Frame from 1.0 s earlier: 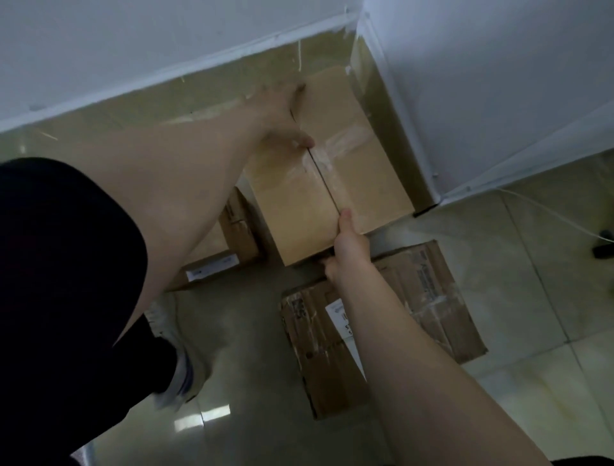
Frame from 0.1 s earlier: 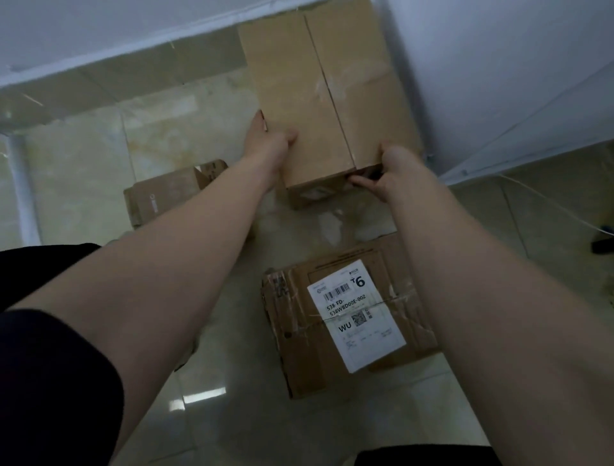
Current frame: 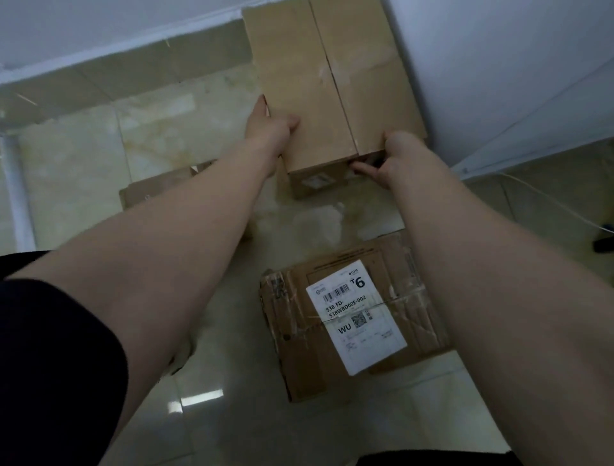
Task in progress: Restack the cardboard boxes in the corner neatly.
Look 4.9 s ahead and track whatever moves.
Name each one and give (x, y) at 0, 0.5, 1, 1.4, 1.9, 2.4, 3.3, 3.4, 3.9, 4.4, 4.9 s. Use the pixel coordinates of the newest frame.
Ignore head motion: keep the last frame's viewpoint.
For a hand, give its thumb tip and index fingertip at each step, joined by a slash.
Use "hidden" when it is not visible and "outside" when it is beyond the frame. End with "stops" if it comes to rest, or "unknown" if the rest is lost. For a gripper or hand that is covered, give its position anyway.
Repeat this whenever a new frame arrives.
large plain tan cardboard box: (333, 88) (338, 92) (274, 140) stops
worn brown box with white shipping label: (355, 315) (355, 315) (369, 329) (350, 259) (394, 153) (381, 37) outside stops
pair of small stacked cardboard boxes: (173, 192) (173, 192) (173, 192) (173, 192) (173, 192) (173, 192) (173, 192) (173, 192) (161, 215) outside hidden
left hand: (295, 124)/(282, 102) (308, 124)/(293, 131) (346, 254)/(288, 266) (354, 190)/(289, 165) (368, 58)/outside (311, 71)/(289, 80) (221, 39)/(212, 80) (163, 86)/(148, 110) (153, 184)/(138, 203) outside/(46, 27) outside
right hand: (383, 140)/(372, 139) (380, 142)/(373, 159) (403, 240)/(414, 264) (424, 190)/(409, 220) (452, 169)/(433, 198) (456, 75)/(405, 108) (362, 107)/(342, 120) (299, 138)/(287, 141) (191, 189)/(195, 199) (86, 30)/(114, 50) outside

